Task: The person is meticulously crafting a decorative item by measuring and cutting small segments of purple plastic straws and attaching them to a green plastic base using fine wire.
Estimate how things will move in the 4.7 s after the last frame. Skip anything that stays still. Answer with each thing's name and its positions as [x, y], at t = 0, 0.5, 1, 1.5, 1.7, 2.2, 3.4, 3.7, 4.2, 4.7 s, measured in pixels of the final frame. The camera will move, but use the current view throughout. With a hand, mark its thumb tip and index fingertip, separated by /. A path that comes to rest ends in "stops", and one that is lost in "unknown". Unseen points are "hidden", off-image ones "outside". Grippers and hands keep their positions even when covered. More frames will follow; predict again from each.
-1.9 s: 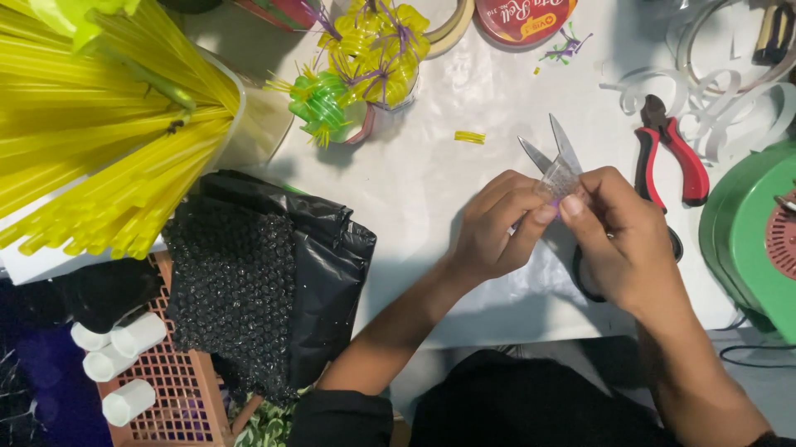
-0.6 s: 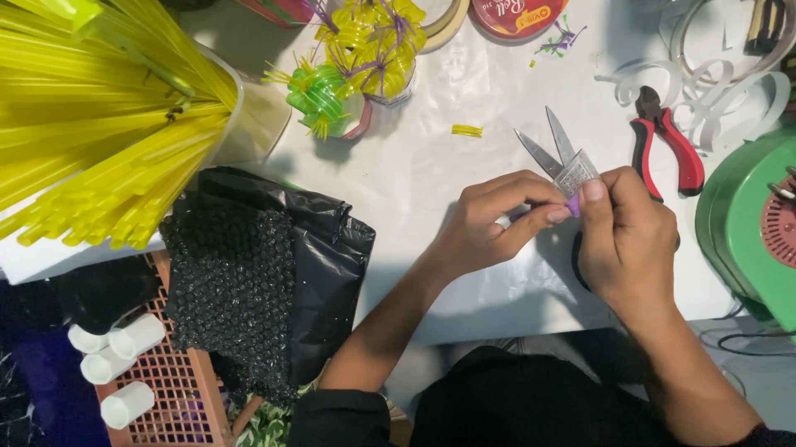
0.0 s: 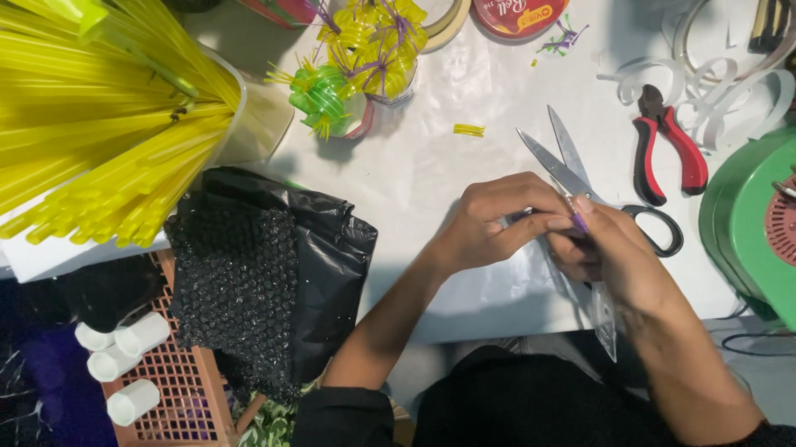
clear plastic ruler: [598, 296] [604, 270] [571, 185] [575, 192] [599, 303] [602, 279] [597, 271] [571, 190] [599, 304] [568, 186]
purple straw piece: [580, 222] [581, 222] [581, 205] [573, 218] [575, 220] [579, 223] [580, 222] [590, 212] [576, 226] [581, 208]
left hand: [561, 218]/[568, 218] [555, 218]/[559, 218] [552, 205]/[548, 215] [559, 218]/[570, 216] [561, 217]/[569, 220] [562, 221]/[563, 223] [557, 224]/[563, 225] [559, 222]/[557, 225] [556, 223]/[563, 226] [558, 216]/[559, 217]
right hand: [574, 198]/[574, 244] [611, 193]/[570, 244] [567, 208]/[606, 208] [580, 201]/[591, 240] [580, 208]/[583, 251] [606, 198]/[585, 251] [625, 197]/[552, 248] [575, 210]/[595, 225] [592, 198]/[580, 262] [571, 209]/[583, 226]

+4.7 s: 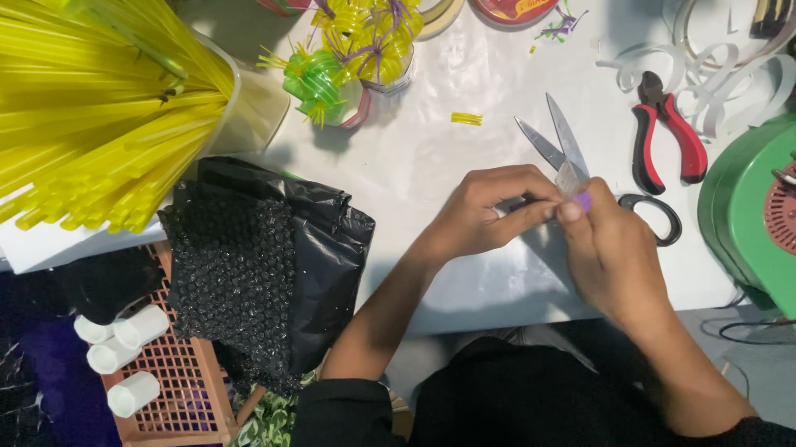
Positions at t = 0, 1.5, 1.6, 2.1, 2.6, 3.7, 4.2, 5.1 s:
clear plastic ruler: [568, 179] [599, 305] [600, 272] [567, 186] [584, 196] [563, 185] [652, 246] [643, 244]
purple straw piece: [582, 201] [580, 218] [579, 213] [578, 214] [576, 216] hidden [531, 184] [470, 146]
left hand: [558, 209]/[560, 210] [559, 218]/[565, 223] [558, 214]/[559, 216] [559, 211]/[562, 215] [561, 220]/[561, 219] [556, 222]/[555, 222] [519, 193]/[524, 190] [519, 197]/[483, 192]
right hand: [571, 201]/[584, 219] [602, 192]/[579, 257] [621, 183]/[597, 253] [578, 199]/[575, 243] [614, 203]/[582, 238] [569, 205]/[583, 241] [706, 183]/[654, 233] [658, 198]/[642, 239]

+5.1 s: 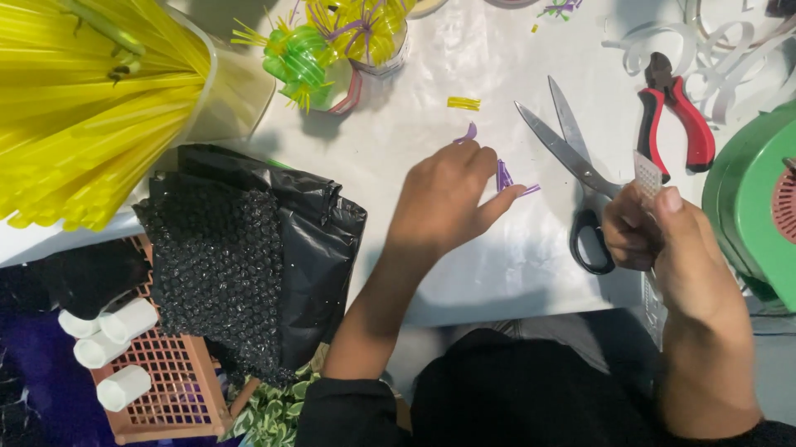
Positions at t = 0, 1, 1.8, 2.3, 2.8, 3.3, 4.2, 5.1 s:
clear plastic ruler: [649, 236] [596, 206] [668, 229] [658, 243] [669, 218] [635, 213] [607, 175] [595, 181]
purple straw piece: [500, 178] [552, 198] [576, 194] [574, 204] [584, 197] [585, 197] [587, 198] [592, 211]
left hand: [519, 187]/[481, 181] [540, 204]/[539, 199] [576, 213]/[579, 169] [571, 209]/[576, 182] [565, 203]/[574, 184] [578, 196]/[573, 174] [577, 196]/[584, 197] [584, 219]/[591, 211]
right hand: [668, 189]/[647, 231] [558, 204]/[559, 198] [589, 206]/[595, 200] [582, 218]/[587, 215] [588, 203]/[602, 194] [595, 192]/[602, 188] [607, 198]/[603, 194] [604, 188]/[603, 222]

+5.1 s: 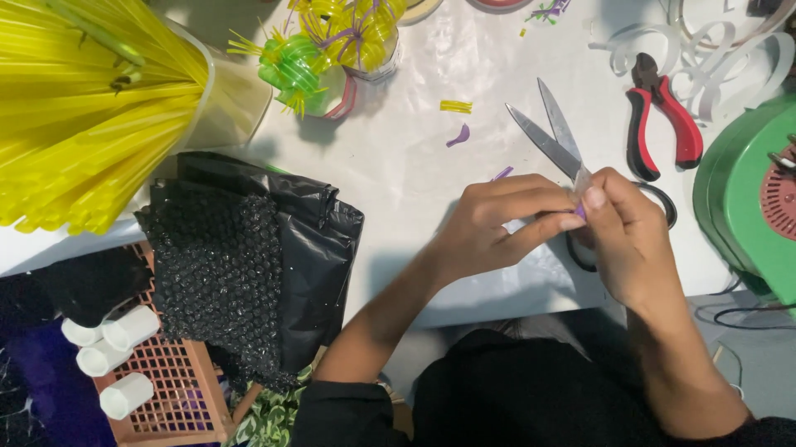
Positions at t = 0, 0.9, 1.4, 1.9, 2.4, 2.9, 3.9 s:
clear plastic ruler: [582, 183] [597, 303] [602, 305] [609, 224] [566, 202] [596, 314] [561, 200]
purple straw piece: [580, 212] [578, 229] [581, 235] [580, 230] [577, 232] [574, 235] hidden
left hand: [572, 220]/[579, 212] [562, 231]/[573, 232] [554, 236]/[567, 241] [559, 234]/[563, 236] [557, 231]/[565, 235] [548, 235]/[561, 242] [552, 227]/[565, 230]
right hand: [591, 189]/[591, 223] [580, 200]/[567, 255] [586, 211]/[585, 269] [626, 239]/[601, 234] [574, 213]/[585, 249] [596, 206]/[574, 268] [570, 205]/[577, 242]

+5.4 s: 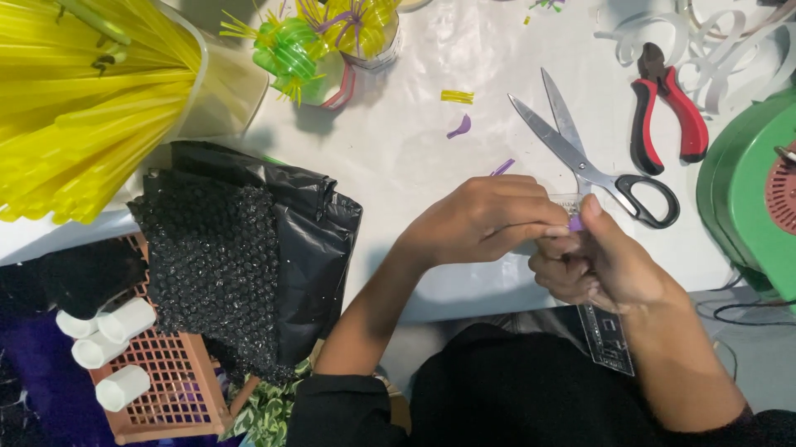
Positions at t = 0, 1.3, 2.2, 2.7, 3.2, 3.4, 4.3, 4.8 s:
clear plastic ruler: [597, 310] [584, 202] [595, 306] [557, 209] [598, 307] [588, 207] [588, 204] [592, 306]
right hand: [592, 200]/[549, 261] [617, 216]/[583, 243] [608, 202]/[575, 263] [572, 220]/[578, 258] [614, 203]/[572, 267] [608, 218]/[581, 241] [614, 208]/[585, 244] [599, 215]/[561, 268]

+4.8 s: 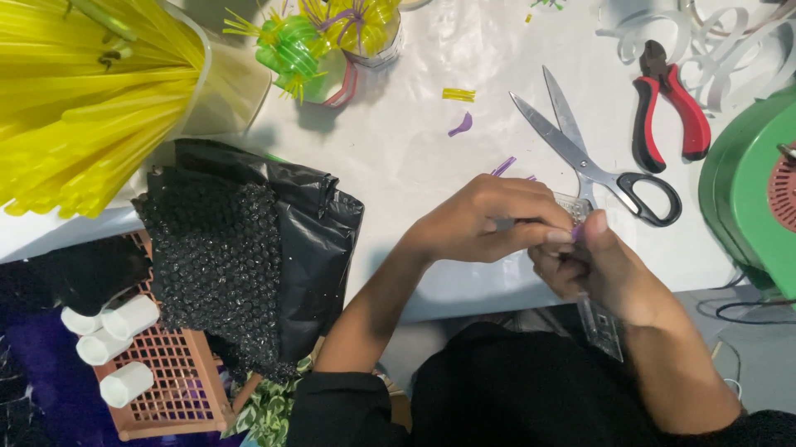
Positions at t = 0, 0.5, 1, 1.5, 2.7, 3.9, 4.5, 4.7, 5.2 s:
clear plastic ruler: [593, 304] [565, 192] [607, 276] [565, 190] [620, 249] [644, 189] [654, 203] [652, 203] [646, 200]
purple straw piece: [578, 232] [580, 232] [581, 231] [577, 214] [446, 121] stops
purple straw piece: [504, 166] [504, 166] [504, 166] [504, 166] [504, 166] [556, 172] [569, 184] stops
left hand: [558, 234]/[569, 238] [558, 224]/[556, 229] [551, 234]/[569, 234] [554, 222]/[562, 221] [438, 126]/[444, 115] [546, 186]/[541, 172] [560, 202]/[558, 189] [561, 205]/[557, 191] [561, 205]/[564, 193]
right hand: [601, 213]/[563, 266] [579, 207]/[575, 242] [643, 192]/[593, 259] [595, 211]/[575, 239] [640, 191]/[596, 230] [574, 192]/[585, 181] [581, 190]/[583, 190] [582, 193]/[582, 191] [591, 194]/[582, 187]

